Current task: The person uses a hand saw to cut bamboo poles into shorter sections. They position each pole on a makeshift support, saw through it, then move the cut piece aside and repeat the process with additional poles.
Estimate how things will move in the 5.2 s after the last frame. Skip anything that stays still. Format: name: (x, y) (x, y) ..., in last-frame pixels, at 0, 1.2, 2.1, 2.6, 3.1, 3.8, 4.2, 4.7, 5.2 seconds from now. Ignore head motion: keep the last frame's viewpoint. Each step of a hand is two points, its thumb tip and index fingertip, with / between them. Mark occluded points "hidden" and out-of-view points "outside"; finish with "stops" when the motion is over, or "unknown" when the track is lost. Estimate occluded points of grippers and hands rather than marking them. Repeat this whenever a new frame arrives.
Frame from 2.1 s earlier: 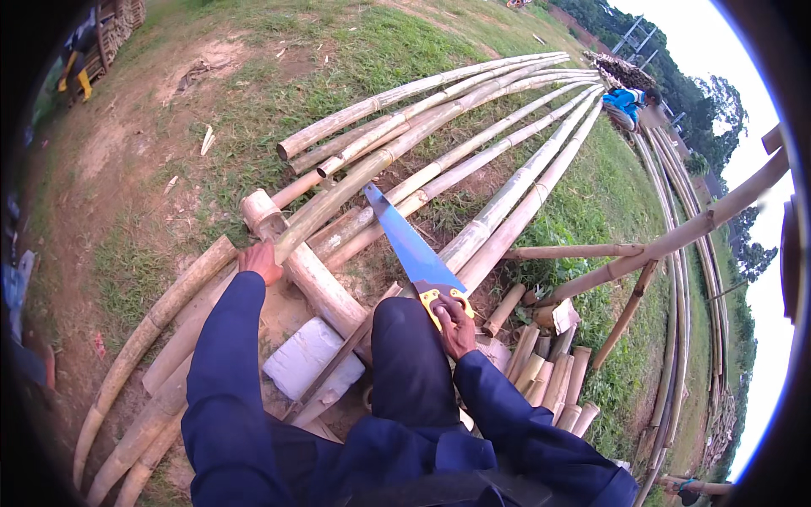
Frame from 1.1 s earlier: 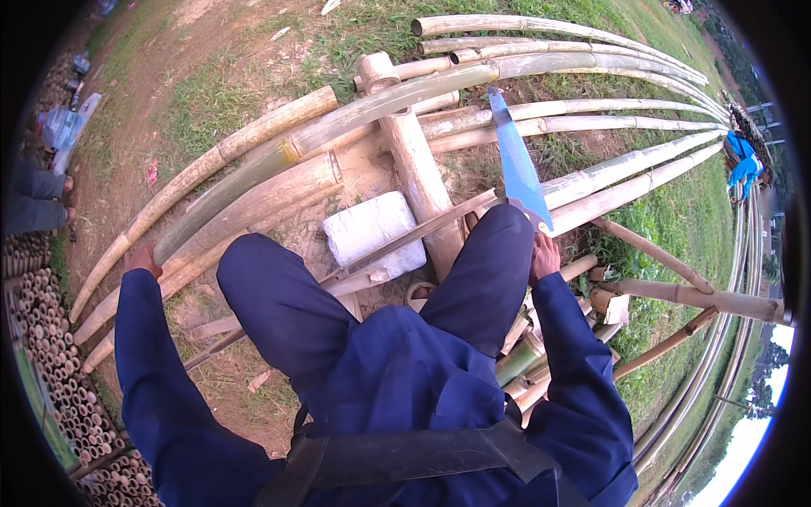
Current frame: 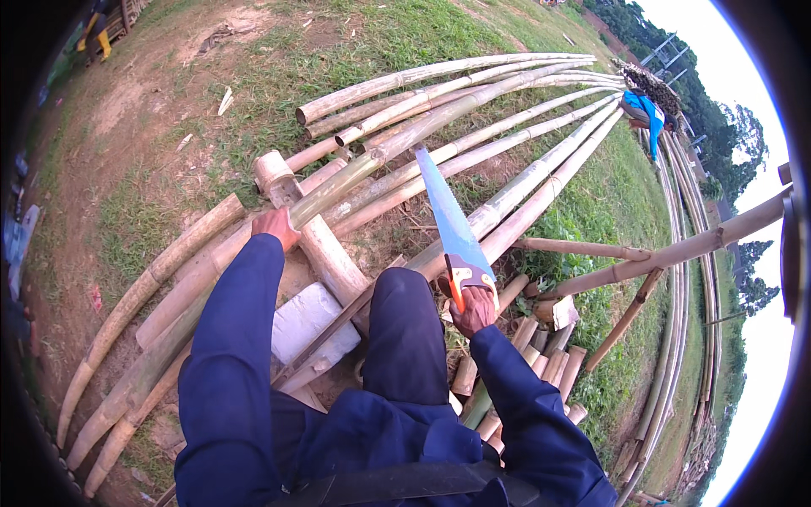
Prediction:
hand saw with orange-yellow handle: (455, 231) (412, 249) (331, 301) stops
long green bamboo pole: (380, 156) (283, 207) (280, 207) (236, 269) (221, 278) (221, 278) (221, 278) (226, 261) (319, 192)
thin bamboo measuring strip: (336, 327) (336, 327) (207, 461) (231, 435) (217, 417) (164, 389) (159, 382) (152, 370) (191, 306)
left hand: (297, 232)/(284, 216) (137, 366)/(129, 353) (219, 285)/(206, 266) (159, 384)/(142, 360) (183, 385)/(164, 377) (181, 386)/(162, 379) (172, 383)/(152, 377) (171, 366)/(148, 357) (205, 300)/(177, 269)
right hand: (453, 301)/(462, 294) (454, 292)/(454, 282) (367, 317)/(357, 306) (358, 314)/(351, 305) (334, 294)/(327, 287) (302, 286)/(293, 269) (281, 274)/(268, 258) (281, 246)/(266, 231) (267, 245)/(261, 227)

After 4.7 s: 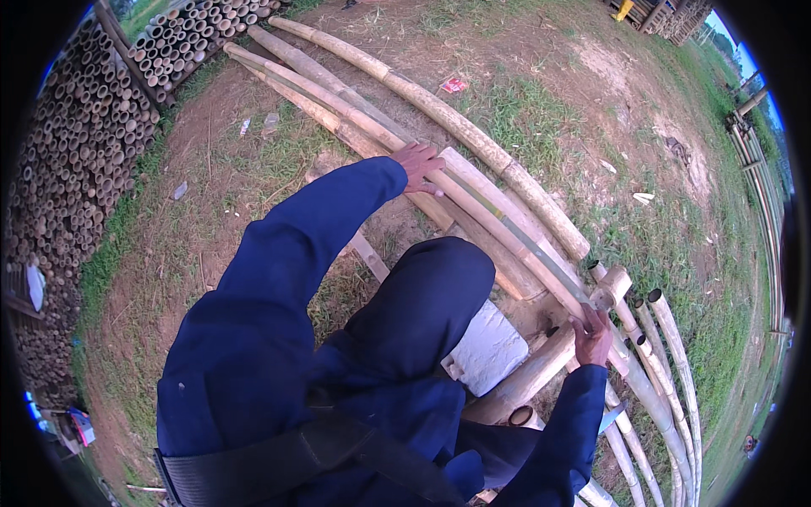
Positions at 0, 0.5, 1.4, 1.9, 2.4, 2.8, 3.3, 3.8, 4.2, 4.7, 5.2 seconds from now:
hand saw with orange-yellow handle: (611, 417) (611, 417) (584, 449) (576, 452) (575, 451) (603, 469) (619, 368) (580, 360) (566, 361) (548, 373) (551, 369)
long green bamboo pole: (558, 269) (607, 341) (622, 361) (614, 353) (597, 325) (592, 320) stops
thin bamboo measuring strip: (435, 176) (503, 225) (513, 236) (481, 211) (434, 168) (440, 168) (445, 171) (450, 177) (453, 183) stops
left hand: (439, 198)/(440, 167) (517, 245)/(537, 208) (556, 308)/(571, 286) (543, 290)/(557, 272) (493, 240)/(514, 220) (499, 247)/(519, 218) stops
right hand: (573, 323)/(584, 306) (567, 303)/(579, 294) (505, 474)/(518, 476) (483, 471)/(499, 473) (508, 465)/(525, 465) (546, 494)/(545, 499) (542, 386)/(546, 387) (506, 395)/(509, 393) (496, 398)/(502, 395) (477, 413)/(491, 407) (483, 410)/(492, 405)

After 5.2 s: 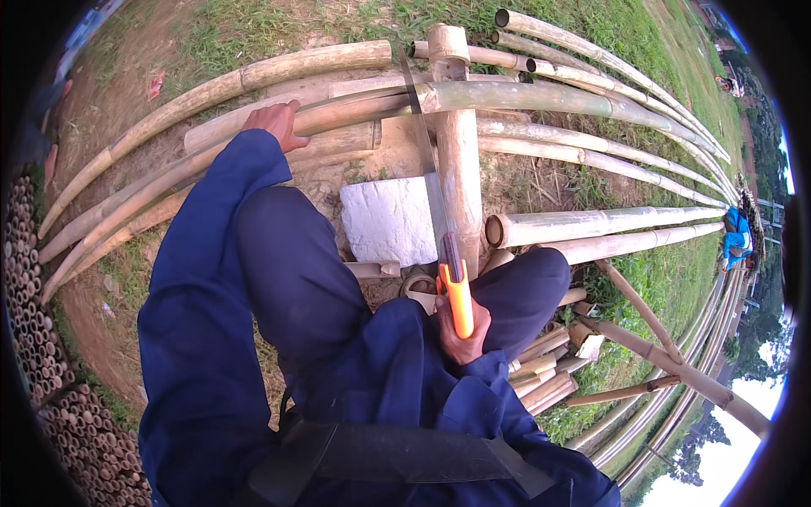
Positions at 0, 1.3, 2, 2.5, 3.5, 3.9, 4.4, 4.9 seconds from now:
hand saw with orange-yellow handle: (438, 208) (441, 206) (430, 123) (427, 116) (430, 119) (432, 148) (434, 154) (435, 164)
long green bamboo pole: (446, 96) (447, 97) (449, 96) (363, 109) (447, 95) stops
thin bamboo measuring strip: (209, 157) (213, 190) (213, 190) (173, 212) (310, 234) stops
left hand: (305, 138)/(295, 106) (381, 124)/(353, 99) (383, 122)/(357, 98) (262, 180)/(252, 168) (354, 111)/(334, 85) (376, 123)/(343, 101) stops
right hand: (439, 284)/(443, 270) (444, 294)/(446, 277) (436, 197)/(435, 197) (443, 196)/(442, 203) (431, 198)/(430, 195) (437, 247)/(437, 238) (433, 243)/(435, 237) (436, 257)/(438, 249)

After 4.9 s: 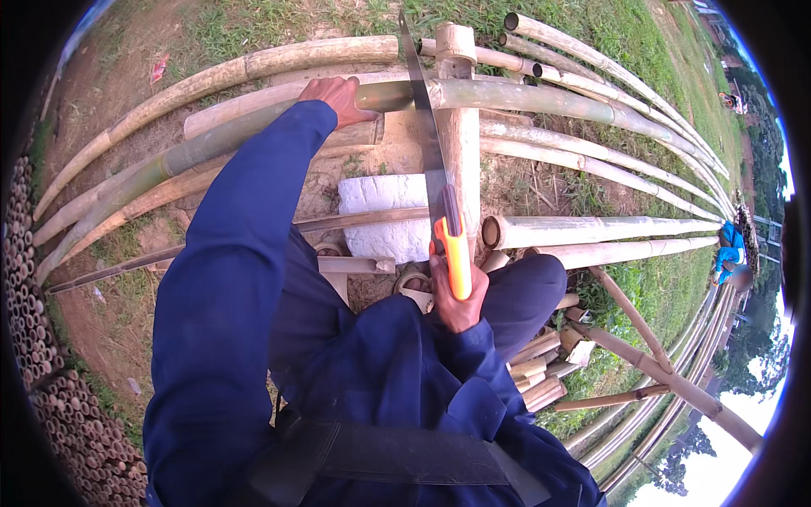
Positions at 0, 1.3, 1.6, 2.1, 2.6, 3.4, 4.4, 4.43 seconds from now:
hand saw with orange-yellow handle: (435, 165) (431, 133) (430, 130) (430, 138) (430, 136) (433, 131) (426, 140) (431, 165)
long green bamboo pole: (450, 94) (452, 122) (454, 115) (454, 113) (451, 106) stops
left hand: (378, 118)/(345, 93) (364, 150)/(359, 116) (365, 145)/(352, 111) (366, 137)/(354, 105) (362, 129)/(352, 97) (368, 130)/(354, 99) (361, 130)/(350, 98) (361, 131)/(350, 99)
right hand: (432, 259)/(434, 250) (433, 214)/(435, 212) (431, 218)/(432, 215) (430, 225)/(434, 231) (432, 229)/(434, 229) (435, 227)/(437, 228) (427, 230)/(431, 229) (432, 251)/(435, 246)

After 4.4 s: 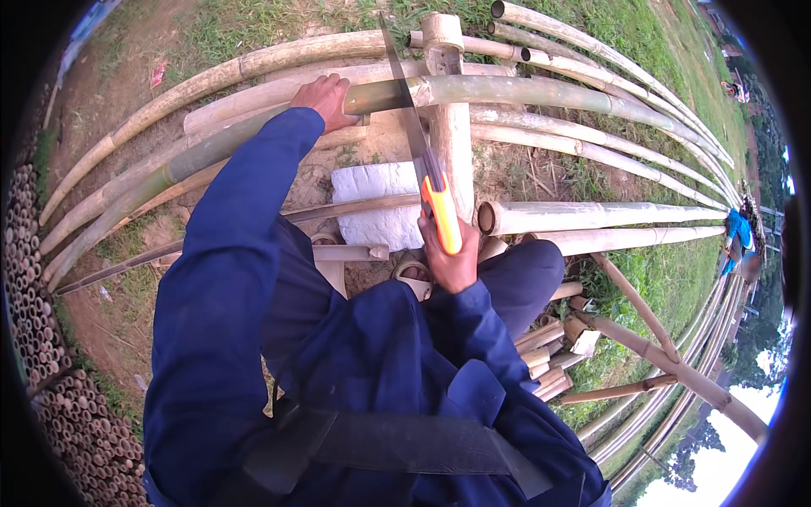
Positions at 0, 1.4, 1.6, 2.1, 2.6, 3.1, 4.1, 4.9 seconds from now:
hand saw with orange-yellow handle: (421, 146) (419, 143) (433, 191) (429, 175) (426, 168) (417, 127) (411, 96) (419, 149)
right hand: (424, 229)/(427, 226) (423, 225)/(425, 226) (436, 262)/(438, 255) (430, 249)/(432, 245) (424, 239)/(427, 240) (419, 204)/(424, 208) (412, 177)/(415, 182) (421, 230)/(425, 223)

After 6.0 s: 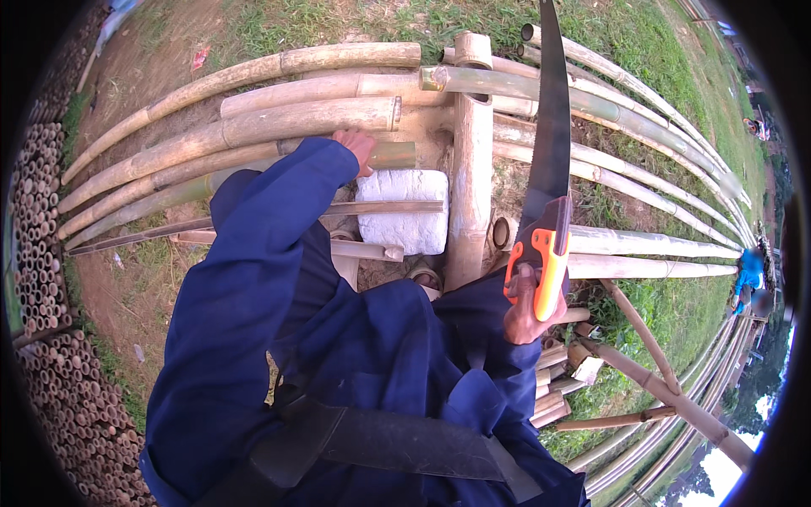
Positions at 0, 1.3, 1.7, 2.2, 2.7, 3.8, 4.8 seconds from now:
hand saw with orange-yellow handle: (549, 171) (592, 305) (592, 328) (578, 292) (566, 282) hidden hidden
long green bamboo pole: (589, 104) (667, 131) (613, 123) (500, 115) (543, 117) (427, 98) (392, 62)
short green bamboo section: (209, 186) (421, 164) stops
left hand: (373, 172)/(369, 146) (488, 92)/(491, 62) (311, 105)/(320, 70) (184, 193)/(194, 159) (425, 106)/(424, 74) (234, 158)/(240, 120) (276, 121)/(265, 88)
right hand: (528, 268)/(525, 271) (543, 355)/(548, 354) (552, 344)/(554, 346) (529, 319)/(541, 318) (487, 301)/(493, 296) (544, 220)/(543, 213) (458, 111)/(470, 59)

